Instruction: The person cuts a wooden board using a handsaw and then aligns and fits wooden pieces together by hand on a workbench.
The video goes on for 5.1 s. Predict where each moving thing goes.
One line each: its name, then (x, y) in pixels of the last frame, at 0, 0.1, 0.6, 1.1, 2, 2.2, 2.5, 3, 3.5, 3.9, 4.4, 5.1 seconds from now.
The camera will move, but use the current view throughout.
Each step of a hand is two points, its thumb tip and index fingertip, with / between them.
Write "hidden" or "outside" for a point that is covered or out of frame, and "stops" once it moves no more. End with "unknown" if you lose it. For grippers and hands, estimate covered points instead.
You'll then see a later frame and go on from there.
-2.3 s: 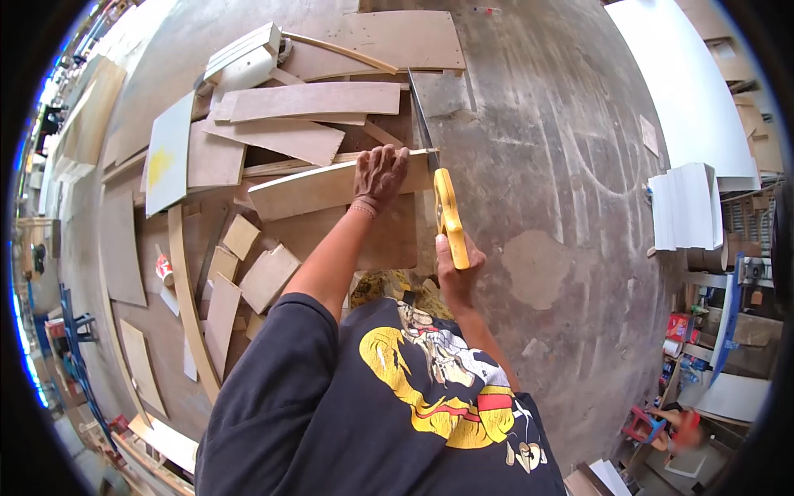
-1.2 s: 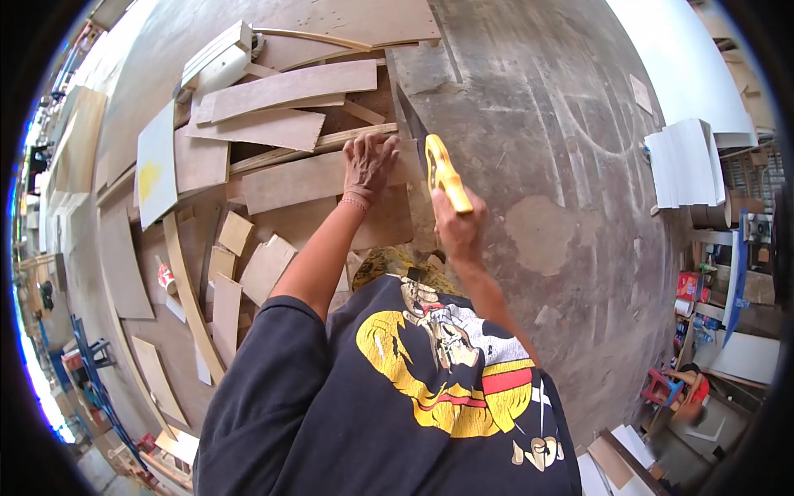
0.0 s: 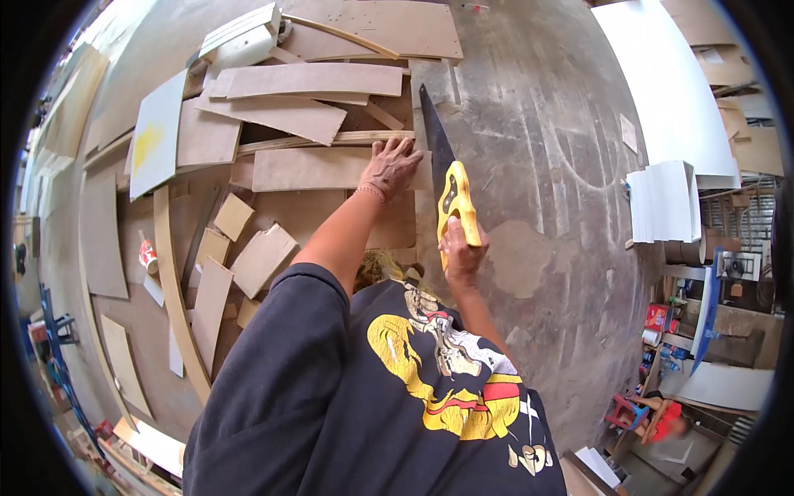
yellow-handled handsaw: (452, 181) (453, 181) (473, 172) (459, 173) (470, 196) (464, 198) (467, 205) (467, 174) (465, 198) (467, 217) (490, 228) (471, 232)
left hand: (413, 166)/(415, 157) (413, 167)/(416, 158) (413, 166)/(417, 157) (413, 167)/(417, 158) (408, 167)/(416, 156) (409, 166)/(415, 156) (410, 167)/(416, 158) (412, 166)/(416, 156) (417, 186)/(417, 155) stops
right hand: (451, 218)/(451, 223) (457, 215)/(456, 222) (491, 194)/(495, 201) (454, 215)/(453, 217) (464, 247)/(470, 255) (464, 249)/(469, 258) (465, 256)/(469, 265) (473, 210)/(479, 227) (465, 249)/(467, 256) (466, 263)/(466, 267) (502, 289)/(505, 299) (472, 285)/(468, 286)

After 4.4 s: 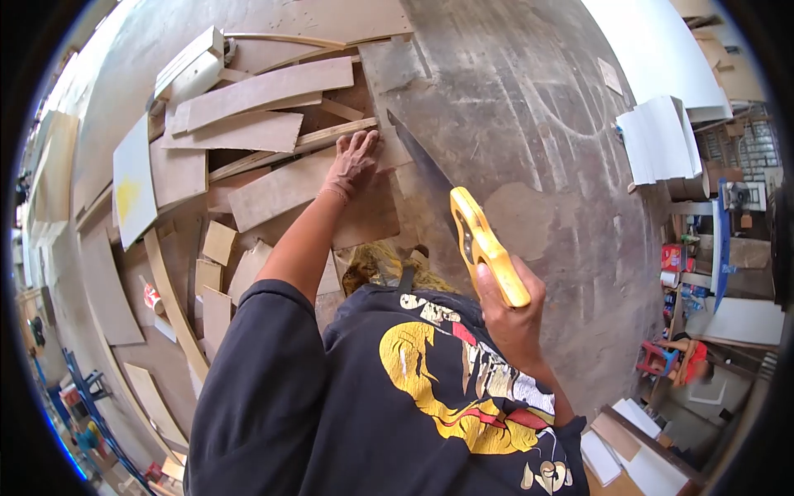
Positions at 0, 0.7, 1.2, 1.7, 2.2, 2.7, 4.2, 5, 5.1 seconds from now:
yellow-handled handsaw: (460, 205) (450, 209) (440, 218) (469, 211) (438, 167) (435, 168) (428, 168) (432, 179) (430, 175)
right hand: (484, 267)/(491, 278) (461, 264)/(458, 265) (447, 274)/(455, 276) (476, 264)/(469, 258) (445, 218)/(444, 215) (441, 217)/(442, 217) (432, 213)/(435, 215) (439, 226)/(442, 230) (437, 228)/(439, 231)

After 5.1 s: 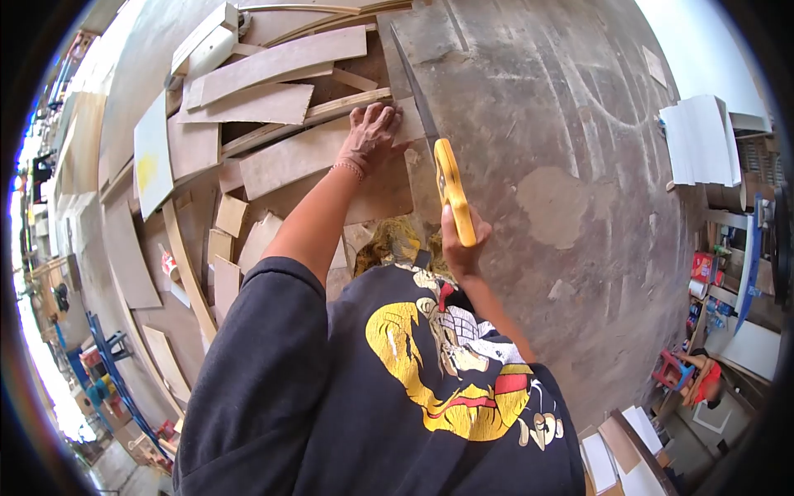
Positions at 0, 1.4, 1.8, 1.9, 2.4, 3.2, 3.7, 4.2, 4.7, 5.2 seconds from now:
yellow-handled handsaw: (443, 151) (462, 172) (457, 166) (460, 171) (467, 176) (468, 153) (450, 159) (447, 179) (461, 174) (465, 156)
right hand: (447, 210)/(450, 214) (465, 223)/(467, 228) (464, 223)/(467, 226) (464, 227)/(466, 228) (473, 230)/(473, 232) (483, 207)/(481, 210) (455, 221)/(459, 222) (452, 234)/(455, 234) (468, 233)/(470, 235) (471, 217)/(472, 212)

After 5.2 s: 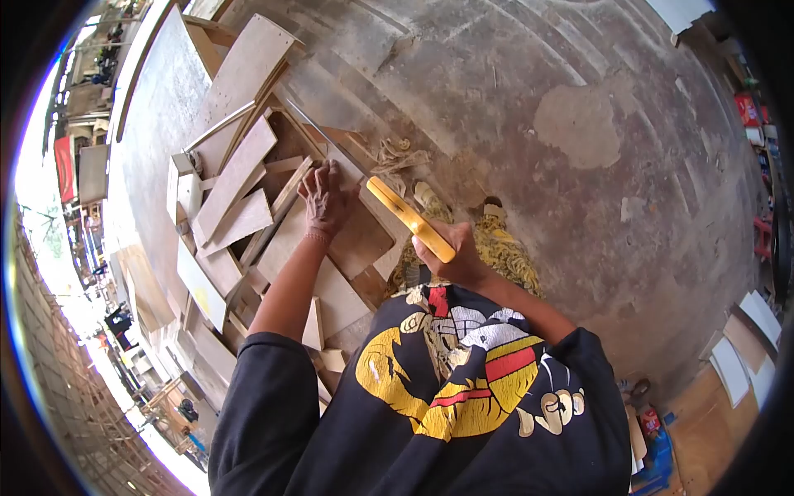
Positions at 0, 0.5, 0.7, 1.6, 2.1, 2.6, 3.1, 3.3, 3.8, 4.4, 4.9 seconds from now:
yellow-handled handsaw: (378, 187) (377, 187) (380, 179) (360, 207) (345, 195) (362, 180) (388, 201) (375, 193) (364, 167) (361, 165) (369, 178)
right hand: (416, 240)/(416, 234) (412, 238)/(417, 235) (417, 228)/(419, 229) (391, 259)/(400, 259) (381, 244)/(393, 246) (400, 223)/(402, 224) (416, 257)/(427, 254) (413, 244)/(422, 248) (400, 208)/(410, 216) (396, 204)/(407, 213) (406, 228)/(417, 229)

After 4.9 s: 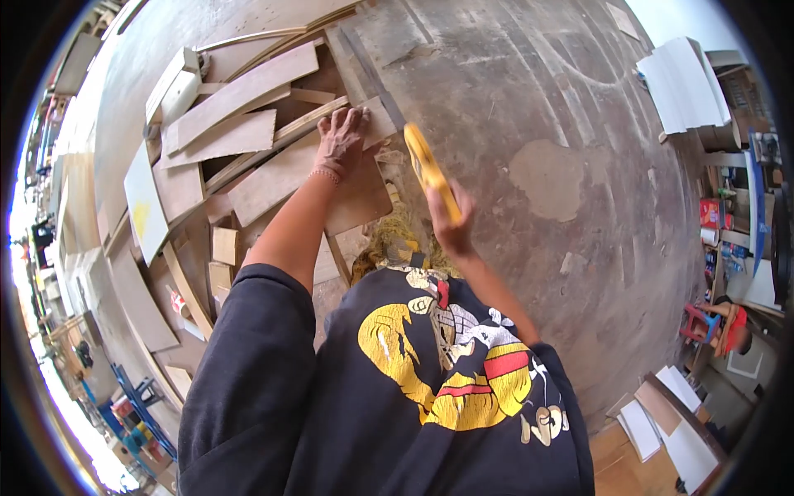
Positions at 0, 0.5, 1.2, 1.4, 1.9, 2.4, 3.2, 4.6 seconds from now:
yellow-handled handsaw: (413, 136) (418, 145) (433, 149) (434, 148) (437, 149) (415, 110) (400, 116) (402, 106)
right hand: (431, 194)/(438, 200) (433, 198)/(441, 208) (452, 208)/(445, 206) (456, 206)/(451, 208) (456, 210)/(458, 212) (435, 164)/(431, 175) (418, 174)/(421, 181) (424, 154)/(424, 168)

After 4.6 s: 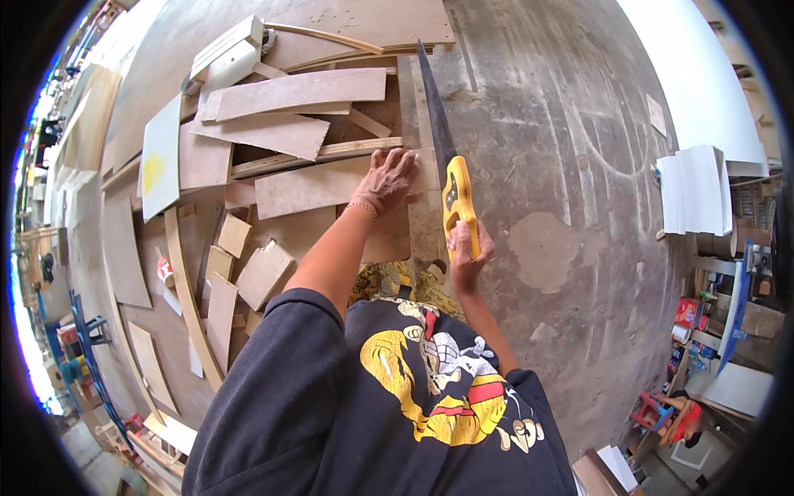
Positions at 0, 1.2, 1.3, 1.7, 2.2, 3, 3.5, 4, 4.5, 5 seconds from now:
yellow-handled handsaw: (455, 171) (458, 195) (458, 195) (448, 194) (451, 212) (447, 198) (453, 223) (460, 224) (458, 211) (450, 228)
right hand: (461, 222)/(456, 234) (454, 250)/(458, 254) (452, 249)/(458, 255) (442, 246)/(450, 258) (450, 261)/(449, 264) (452, 251)/(457, 262) (451, 277)/(459, 284) (459, 276)/(458, 279) (459, 262)/(459, 267) (448, 283)/(452, 290)

